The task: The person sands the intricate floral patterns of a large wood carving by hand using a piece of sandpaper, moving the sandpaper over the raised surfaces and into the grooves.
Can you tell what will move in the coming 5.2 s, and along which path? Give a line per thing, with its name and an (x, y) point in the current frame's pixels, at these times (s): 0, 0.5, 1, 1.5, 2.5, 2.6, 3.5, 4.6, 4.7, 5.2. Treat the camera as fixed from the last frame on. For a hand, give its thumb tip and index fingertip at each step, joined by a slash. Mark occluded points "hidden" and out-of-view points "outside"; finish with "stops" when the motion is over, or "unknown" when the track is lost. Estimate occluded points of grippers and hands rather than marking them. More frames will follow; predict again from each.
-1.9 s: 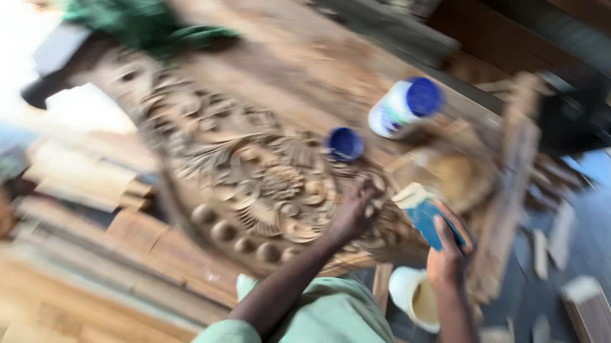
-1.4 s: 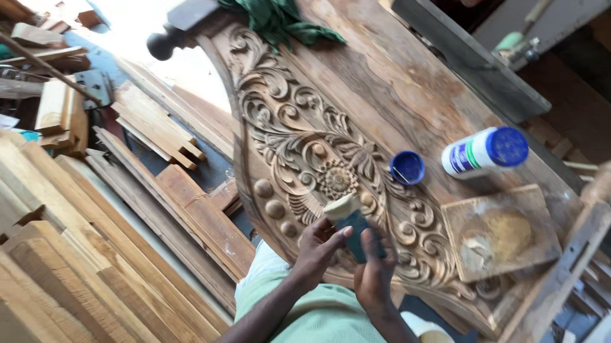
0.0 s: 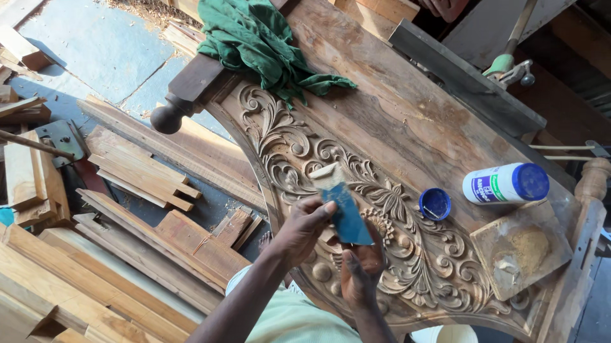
blue putty scraper blade: (342, 205) (390, 233) (296, 251) (294, 248) (288, 246) (287, 249) (298, 243) (311, 272) (314, 272) (316, 263)
left hand: (330, 209)/(337, 209) (324, 249)/(334, 237) (294, 129)/(297, 115) (296, 136)/(295, 124) (294, 136)/(293, 126) stops
right hand: (348, 254)/(363, 226) (387, 248)/(392, 239) (300, 254)/(298, 239) (298, 255)/(295, 236) (289, 254)/(288, 235) (288, 256)/(287, 236) (298, 252)/(297, 234) (306, 266)/(313, 253) (310, 269)/(319, 254) (315, 266)/(319, 248)

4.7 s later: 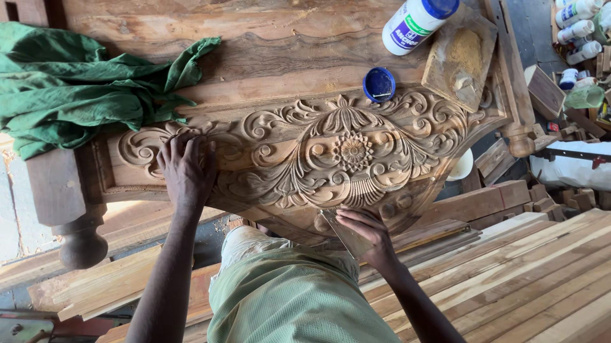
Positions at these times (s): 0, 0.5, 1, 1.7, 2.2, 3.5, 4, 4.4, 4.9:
blue putty scraper blade: (348, 233) (341, 224) (358, 213) (380, 189) (334, 223) (236, 184) (237, 184) (237, 185) (232, 185)
left hand: (213, 145)/(201, 138) (212, 145)/(201, 140) (212, 146)/(201, 139) (275, 189)/(283, 188) (327, 215)/(327, 221) (229, 180)/(230, 182) (233, 181)/(231, 186) (232, 183)/(230, 188) (227, 183)/(226, 186)
right hand: (341, 234)/(339, 218) (341, 227)/(333, 212) (361, 216)/(345, 209) (389, 203)/(373, 201) (369, 216)/(367, 197) (341, 219)/(324, 207) (338, 215)/(320, 206) (351, 212)/(326, 209) (354, 207)/(346, 199)

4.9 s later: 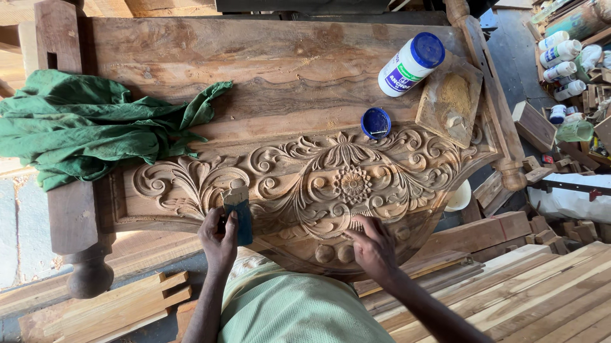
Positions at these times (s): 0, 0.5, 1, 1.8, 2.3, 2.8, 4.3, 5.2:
right hand: (355, 240)/(348, 232) (341, 255)/(337, 233) (325, 258)/(312, 236) (320, 257)/(316, 239) (323, 248)/(340, 219) (321, 227)/(335, 218) (338, 254)/(325, 240) (358, 250)/(337, 238)

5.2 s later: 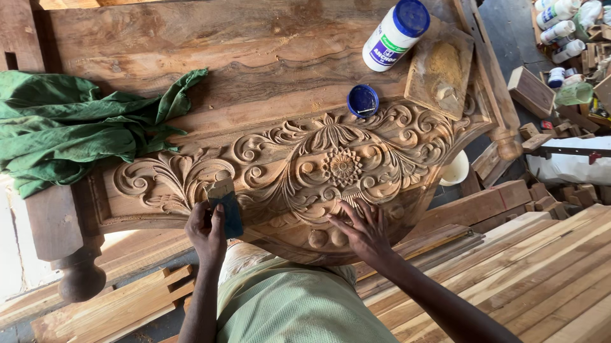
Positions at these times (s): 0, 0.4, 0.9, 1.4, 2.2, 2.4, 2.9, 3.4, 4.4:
blue putty scraper blade: (225, 209) (273, 233) (286, 239) (241, 205) (236, 206) stops
left hand: (220, 208)/(218, 210) (266, 221)/(270, 224) (285, 224)/(289, 228) (236, 205)/(235, 207) (230, 204)/(229, 209) stops
right hand: (353, 228)/(331, 217) (338, 227)/(325, 203) (334, 227)/(315, 215) (349, 226)/(338, 210) (344, 224)/(341, 201) (335, 225)/(330, 207) (341, 223)/(340, 201) (351, 227)/(341, 207) (346, 229)/(335, 209)

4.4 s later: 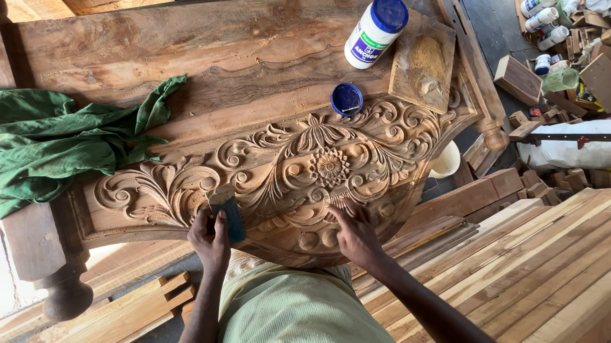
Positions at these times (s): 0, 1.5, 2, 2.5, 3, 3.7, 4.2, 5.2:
blue putty scraper blade: (226, 212) (230, 211) (231, 209) (225, 204) (218, 206) (243, 218) (236, 215) (239, 210)
left hand: (220, 214)/(222, 217) (222, 211)/(223, 212) (222, 206)/(224, 212) (216, 204)/(218, 207) (210, 207)/(212, 210) (239, 216)/(238, 222) (231, 215)/(232, 221) (236, 211)/(235, 213)
right hand: (342, 228)/(329, 209) (328, 232)/(311, 229) (317, 247)/(304, 222) (312, 249)/(312, 216) (369, 222)/(370, 200) (344, 237)/(332, 209) (343, 228)/(330, 215) (336, 230)/(327, 205)

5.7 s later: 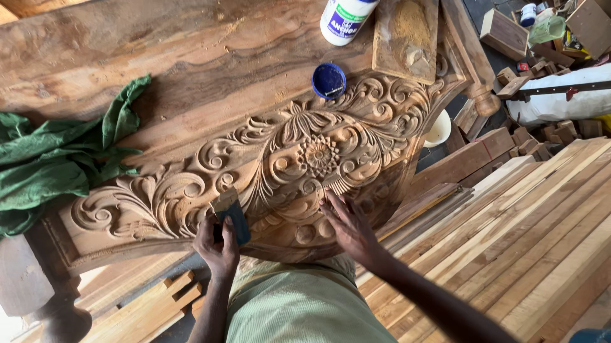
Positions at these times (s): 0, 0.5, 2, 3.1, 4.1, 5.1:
blue putty scraper blade: (231, 216) (232, 217) (317, 280) (356, 291) (387, 236) (372, 285)
left hand: (226, 220)/(225, 222) (226, 219)/(223, 219) (313, 293)/(309, 289) (355, 301)/(349, 297) (382, 237)/(366, 233) (368, 295)/(357, 287)
right hand: (335, 216)/(317, 203) (346, 213)/(318, 212) (361, 185)/(342, 198) (353, 172)/(346, 198) (395, 208)/(388, 226) (342, 176)/(341, 203)

